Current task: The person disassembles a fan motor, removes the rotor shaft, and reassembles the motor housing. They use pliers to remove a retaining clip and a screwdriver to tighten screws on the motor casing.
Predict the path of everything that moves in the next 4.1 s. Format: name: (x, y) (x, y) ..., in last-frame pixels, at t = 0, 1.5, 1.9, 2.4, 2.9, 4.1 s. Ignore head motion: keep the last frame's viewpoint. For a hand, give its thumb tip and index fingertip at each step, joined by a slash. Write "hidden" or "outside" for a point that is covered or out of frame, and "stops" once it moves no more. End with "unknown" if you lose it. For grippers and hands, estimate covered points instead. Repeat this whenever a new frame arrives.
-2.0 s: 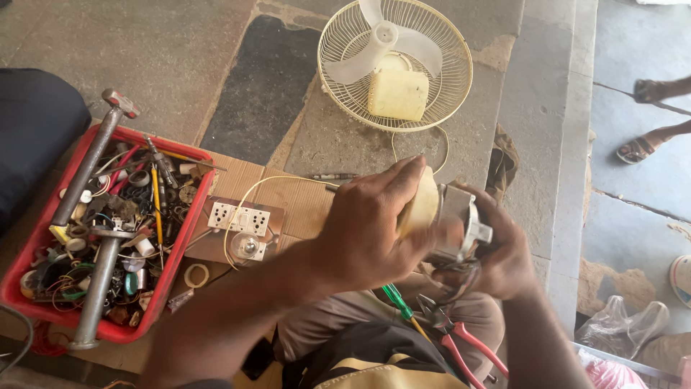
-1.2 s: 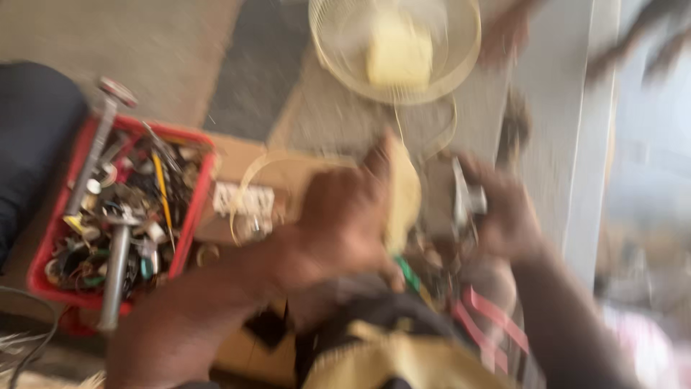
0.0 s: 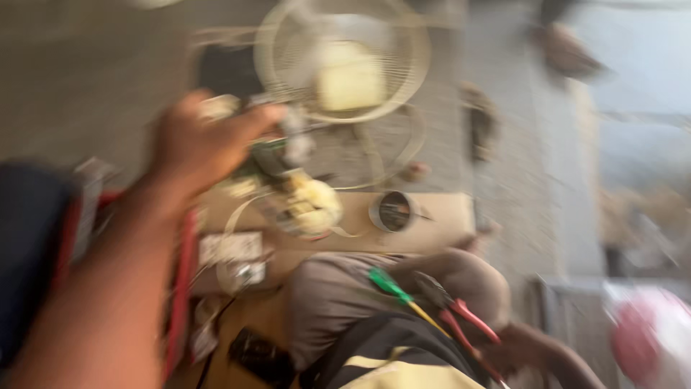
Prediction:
fan motor with cream housing and wires: (265, 132) (243, 150) (232, 176) (240, 175) (256, 165) (263, 140)
red-handled pliers: (451, 305) (340, 211) (346, 197) (330, 197) (348, 187) (372, 192)
left hand: (269, 121)/(205, 114) (235, 140)/(185, 132) (218, 169)/(189, 141) (263, 191)/(197, 121) (278, 176)/(219, 116) (286, 128)/(206, 102)
right hand: (473, 357)/(479, 359) (378, 199)/(338, 213) (376, 191)/(337, 198) (369, 192)/(326, 198) (367, 186)/(335, 205) (395, 179)/(334, 205)

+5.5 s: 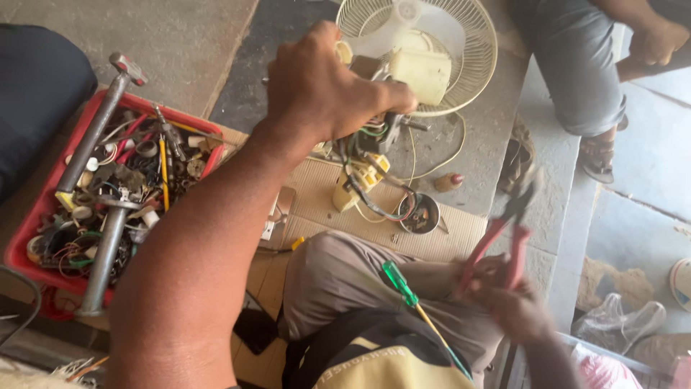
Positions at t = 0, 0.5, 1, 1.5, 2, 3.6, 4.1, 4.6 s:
fan motor with cream housing and wires: (369, 97) (401, 104) (409, 108) (413, 111) (422, 123) (421, 119) (444, 110) (343, 101)
red-handled pliers: (511, 225) (539, 184) (535, 188) (534, 198) (531, 231) (528, 236) (535, 267) (452, 349)
left hand: (402, 99)/(342, 48) (435, 116)/(373, 54) (446, 125)/(386, 64) (446, 131)/(391, 62) (451, 148)/(409, 71) (449, 145)/(408, 68) (467, 146)/(426, 99) (371, 149)/(347, 117)
right hand: (481, 284)/(474, 272) (543, 226)/(540, 211) (560, 231)/(556, 223) (557, 241)/(588, 188) (555, 301)/(556, 238) (556, 324)/(557, 275) (564, 349)/(545, 307) outside/(476, 388)

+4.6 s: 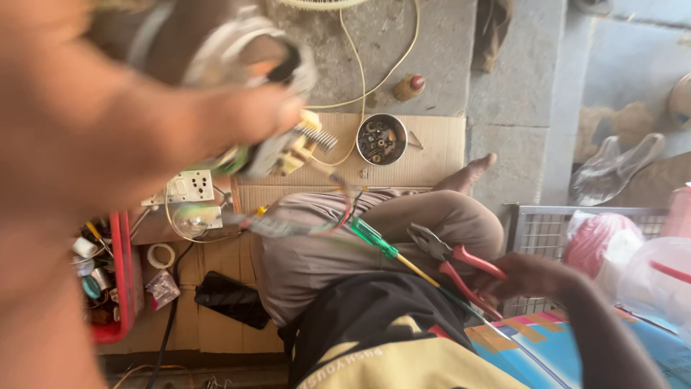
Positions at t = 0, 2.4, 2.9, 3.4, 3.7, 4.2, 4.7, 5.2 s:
fan motor with cream housing and wires: (205, 59) hidden (255, 113) (274, 108) (283, 100) (281, 93) (284, 86) (249, 124)
long casing screw: hidden (600, 153) (355, 116) (322, 92) (324, 83) (322, 71) (349, 86) (292, 96)
right hand: (500, 297)/(482, 280) (613, 192)/(620, 191) (392, 145)/(386, 130) (350, 120)/(345, 105) (350, 110)/(347, 98) (341, 94)/(340, 83) (355, 105)/(334, 77) (301, 112)/(290, 62)

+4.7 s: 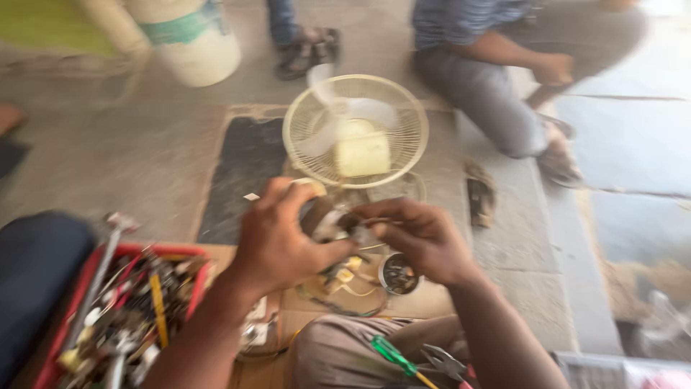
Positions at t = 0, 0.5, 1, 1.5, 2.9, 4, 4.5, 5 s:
fan motor with cream housing and wires: (326, 221) (301, 245) (299, 226) (299, 228) (209, 267) (241, 226) (272, 205) (301, 185)
long casing screw: (367, 221) (330, 228) (328, 221) (327, 214) hidden hidden hidden hidden
long casing screw: (430, 272) (430, 272) (430, 272) (430, 272) (430, 272) (435, 277) (360, 247) (317, 235)
left hand: (348, 246)/(313, 194) (329, 271)/(296, 209) (327, 246)/(289, 195) (325, 247)/(288, 195) (252, 304)/(251, 284) (254, 264)/(239, 232) unknown
right hand: (370, 233)/(357, 216) (335, 237)/(331, 209) (321, 207)/(325, 208) (341, 186)/(342, 186) (469, 341)/(472, 321) (437, 276)/(439, 275) (414, 247)/(398, 235) (354, 238)/(340, 233)

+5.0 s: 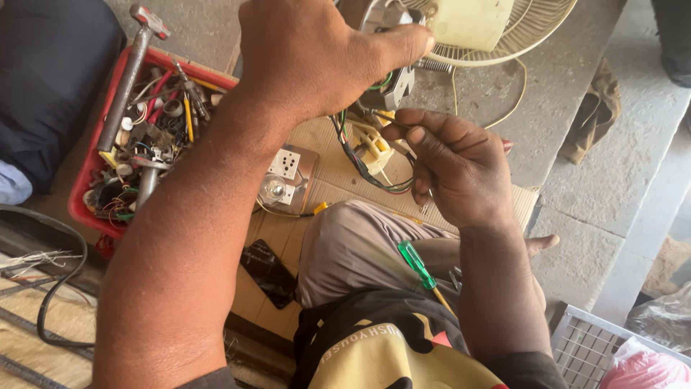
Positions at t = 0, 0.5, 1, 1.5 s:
fan motor with cream housing and wires: (378, 38) (376, 27) (378, 23) (383, 20)
long casing screw: (385, 120) (395, 112) (392, 107) (397, 108)
left hand: (420, 40)/outside (416, 44)/outside (425, 36)/outside (438, 37)/outside
right hand: (418, 133)/(402, 121) (420, 114)/(417, 114) (403, 112)/(403, 116) (401, 122)/(403, 109)

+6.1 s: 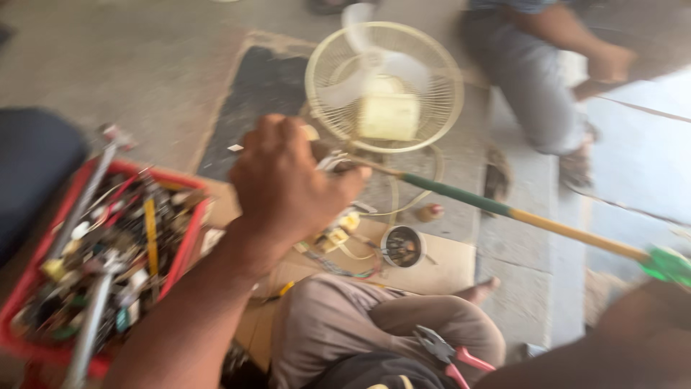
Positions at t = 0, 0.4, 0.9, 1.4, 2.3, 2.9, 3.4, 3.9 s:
fan motor with cream housing and wires: (324, 168) (302, 169) (296, 167) (295, 162) (291, 163) (318, 168) (335, 171) (338, 168)
long green-handled screwdriver: hidden (517, 224) (492, 222) (500, 215) (492, 212) (521, 216) (549, 215) (561, 208)
left hand: (355, 170)/(299, 139) (336, 172)/(288, 140) (325, 168)/(276, 139) (327, 166)/(273, 137) (323, 166)/(268, 135) (353, 165)/(295, 137) (371, 171)/(311, 145) (372, 170)/(314, 142)

